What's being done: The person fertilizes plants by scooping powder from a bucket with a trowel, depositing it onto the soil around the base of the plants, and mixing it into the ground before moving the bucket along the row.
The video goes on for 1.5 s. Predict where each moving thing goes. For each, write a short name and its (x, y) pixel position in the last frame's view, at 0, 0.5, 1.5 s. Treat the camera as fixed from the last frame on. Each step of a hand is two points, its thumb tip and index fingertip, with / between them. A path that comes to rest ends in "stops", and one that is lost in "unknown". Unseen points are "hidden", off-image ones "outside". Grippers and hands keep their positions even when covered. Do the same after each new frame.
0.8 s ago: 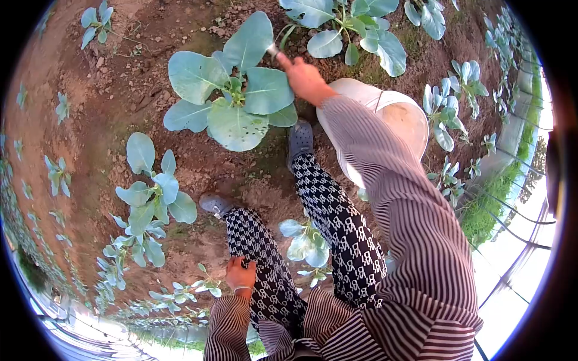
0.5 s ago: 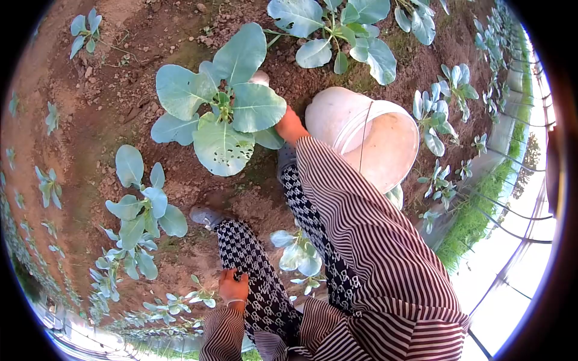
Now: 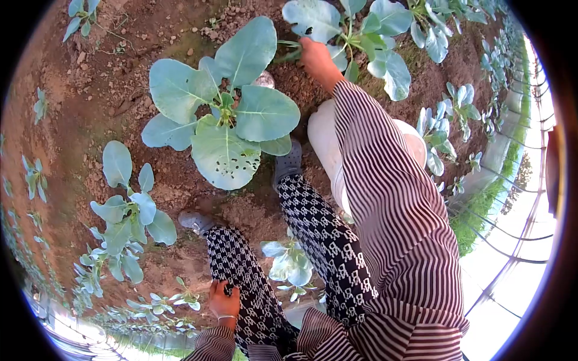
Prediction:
loose green leaf stalks: (292, 51) outside hidden
right hand: (305, 49)/(302, 46) outside (288, 130)/(299, 126)

